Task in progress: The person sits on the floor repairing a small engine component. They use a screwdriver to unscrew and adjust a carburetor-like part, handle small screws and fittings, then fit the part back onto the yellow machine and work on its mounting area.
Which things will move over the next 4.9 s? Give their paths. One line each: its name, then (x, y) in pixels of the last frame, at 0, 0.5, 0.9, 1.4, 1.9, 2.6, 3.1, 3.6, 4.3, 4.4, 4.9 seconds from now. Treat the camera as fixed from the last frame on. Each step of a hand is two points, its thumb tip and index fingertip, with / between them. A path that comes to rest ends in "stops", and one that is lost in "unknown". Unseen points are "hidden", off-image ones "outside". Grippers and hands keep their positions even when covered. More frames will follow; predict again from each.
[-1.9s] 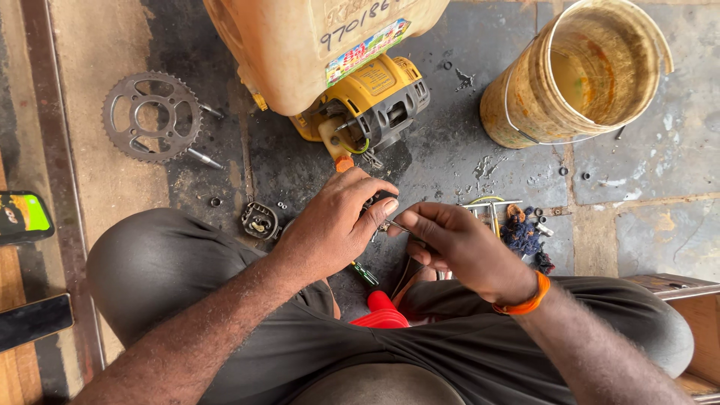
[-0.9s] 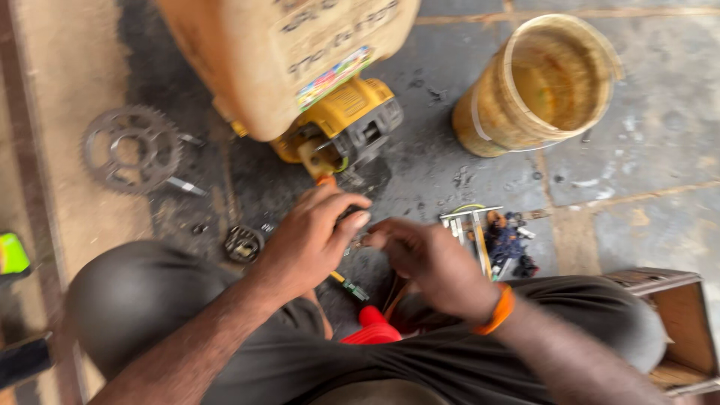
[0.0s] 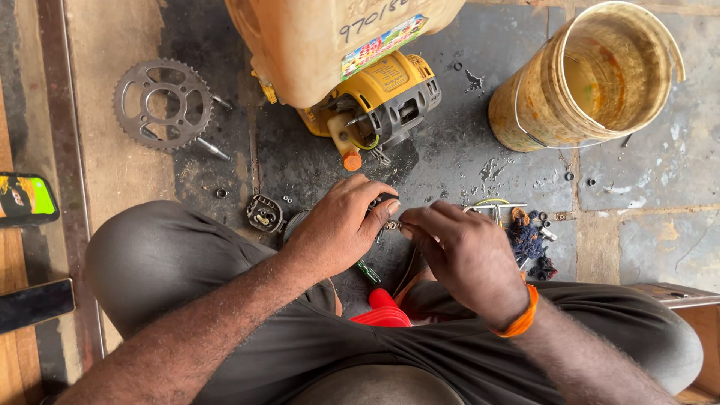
small metal carburetor: (381, 202) (376, 203) (374, 202) (375, 203) (372, 202) (369, 195) (367, 195) (370, 199) stops
short green-handled screwdriver: (405, 227) (405, 229) (406, 233) (406, 233) (400, 231) (408, 225) (402, 226) (410, 232) (410, 241) (398, 232) (415, 235)
right hand: (411, 240)/(407, 225) (400, 233)/(399, 230) (403, 220)/(392, 235) (406, 236)/(404, 236) (403, 241)/(393, 223) (395, 231)/(391, 218) (395, 236)/(393, 217) (396, 239)/(400, 236) (397, 243)/(402, 235) (400, 243)/(398, 230) (400, 246)/(403, 228)

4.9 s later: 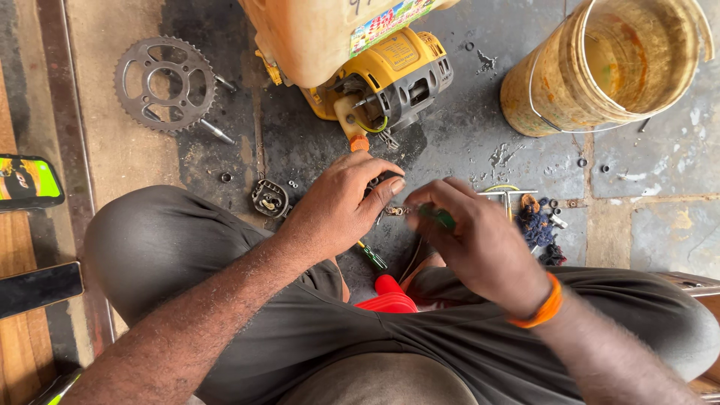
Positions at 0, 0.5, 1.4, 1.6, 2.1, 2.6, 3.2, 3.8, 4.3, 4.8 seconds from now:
small metal carburetor: (381, 180) (384, 183) (386, 189) (383, 188) (343, 160) (342, 127) (344, 117) (346, 113) (340, 114) (333, 118)
short green-handled screwdriver: (430, 214) (426, 211) (428, 210) (433, 212) (559, 176) (637, 158) (607, 181) (582, 183) (569, 188) (574, 195)
left hand: (399, 182)/(395, 174) (401, 185)/(399, 174) (396, 185)/(410, 160) (404, 205)/(400, 172) (350, 134)/(354, 142) (340, 101)/(341, 110) (333, 83)/(349, 105) (335, 80)/(347, 104) (332, 86)/(346, 103) (325, 91)/(339, 107)
right hand: (415, 224)/(417, 206) (410, 216)/(410, 219) (430, 210)/(412, 215) (424, 209)/(410, 222) (525, 182)/(515, 168) (604, 158)/(606, 144) (583, 179)/(586, 164) (552, 184)/(556, 167) (543, 192)/(548, 172) (546, 194)/(549, 174)

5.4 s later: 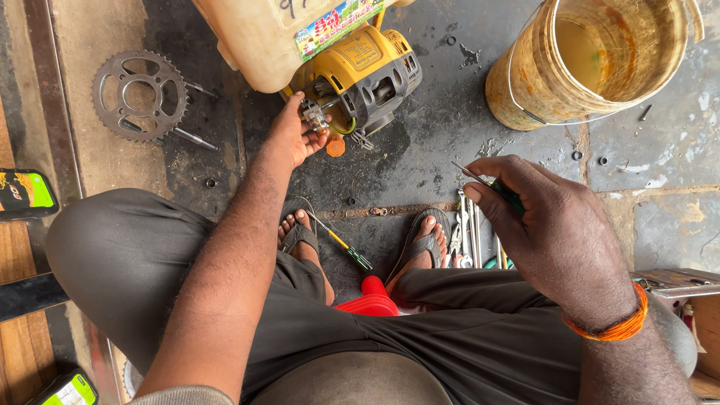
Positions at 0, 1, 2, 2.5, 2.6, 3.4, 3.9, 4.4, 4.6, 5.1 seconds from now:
small metal carburetor: (314, 116) (330, 111) stops
short green-handled screwdriver: (498, 189) (458, 182) (353, 141) (355, 138) (356, 137) (360, 133) (350, 129) (352, 128) (358, 130) (344, 127)
left hand: (300, 88)/(317, 103) (312, 77)/(326, 97) (327, 94)/(316, 81) (329, 92)/(318, 80) (329, 94)/(319, 82) stops
right hand: (468, 193)/(473, 172) (436, 189)/(437, 175) (331, 130)/(334, 125) (332, 130)/(337, 129) (332, 131)/(337, 129) (339, 126)/(345, 126) (335, 123)/(344, 124) (330, 122)/(342, 122) (334, 124)/(344, 122) (328, 122)/(335, 119)

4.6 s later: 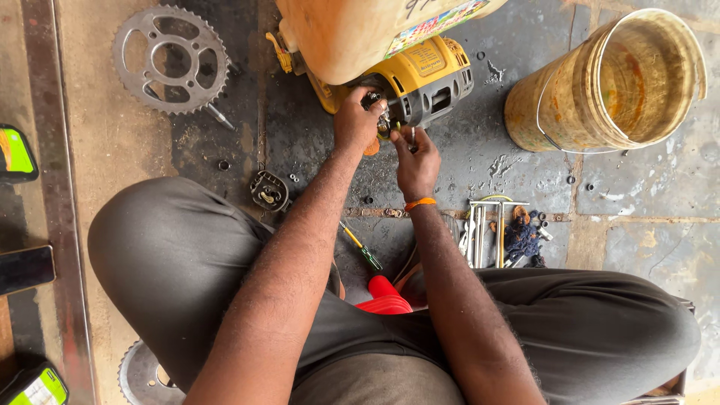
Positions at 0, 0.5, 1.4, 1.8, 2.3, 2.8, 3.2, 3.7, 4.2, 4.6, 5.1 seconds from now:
short green-handled screwdriver: (413, 141) (404, 137) (395, 127) (396, 139) hidden hidden hidden (394, 126) (584, 136) (494, 143) (446, 115)
right hand: (391, 132)/(398, 130) (390, 130)/(395, 128) (389, 122)/(395, 124) (386, 134)/(392, 134) (390, 132)/(396, 138) (391, 129)/(395, 135) (391, 124)/(394, 130) (387, 128)/(401, 132) (559, 142)/(556, 140) (474, 153)/(480, 134) (399, 99)/(391, 90)

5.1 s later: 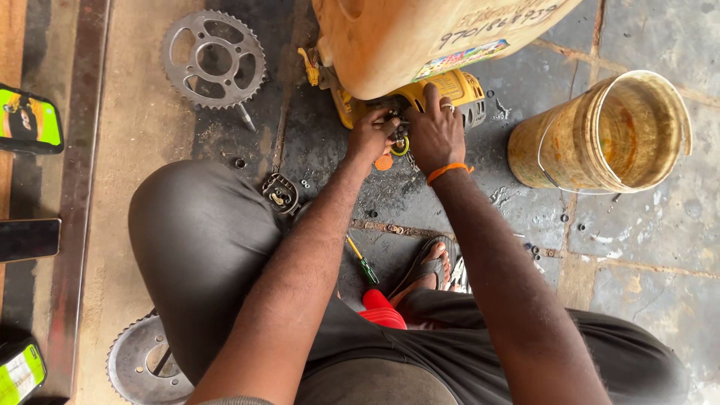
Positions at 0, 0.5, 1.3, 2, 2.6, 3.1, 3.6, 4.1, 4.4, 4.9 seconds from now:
short green-handled screwdriver: (458, 145) (424, 120) hidden hidden (382, 258) stops
round black air filter housing: (280, 194) (280, 194) (280, 194) (262, 184) (357, 145) (376, 133) (381, 128) (386, 128) (388, 127) (393, 130)
left hand: (400, 118)/(396, 105) (407, 119)/(402, 103) (398, 113)/(380, 103) (300, 192)/(259, 174) (347, 122)/(350, 142) (357, 108)/(380, 135) (364, 104)/(380, 132) (371, 103)/(384, 131) (377, 104)/(383, 130) (381, 110)/(382, 124)
right hand: (416, 126)/(409, 117) (418, 132)/(422, 110) (387, 224)/(385, 224) (358, 233)/(365, 223) (376, 214)/(384, 209) (380, 217)/(388, 211) stops

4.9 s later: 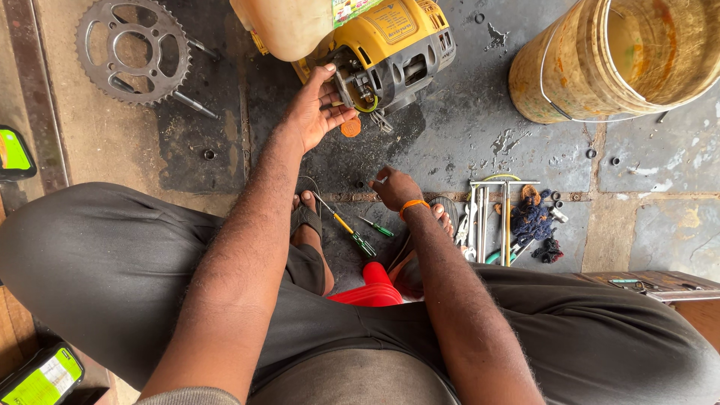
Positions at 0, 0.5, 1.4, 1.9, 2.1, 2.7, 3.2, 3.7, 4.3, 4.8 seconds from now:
round black air filter housing: (343, 87) (348, 87) (354, 80) (359, 77) (361, 75) (356, 77) (362, 76) (353, 72) stops
left hand: (329, 66)/(343, 81) (337, 64)/(346, 73) (339, 52)/(354, 66) (343, 50)/(355, 72) (346, 49)/(356, 72) (344, 60)/(353, 72) (350, 55)/(356, 72) (326, 63)/(332, 74) (291, 134)/(287, 138) (277, 159)/(262, 155)
right hand: (369, 183)/(380, 178) (377, 138)/(381, 135) (362, 77)/(352, 59) (358, 80)/(352, 60) (362, 78)/(356, 61) (385, 87)/(385, 47) (385, 98)/(387, 46) (401, 121)/(410, 103) (543, 176)/(550, 122) (541, 188)/(554, 118)

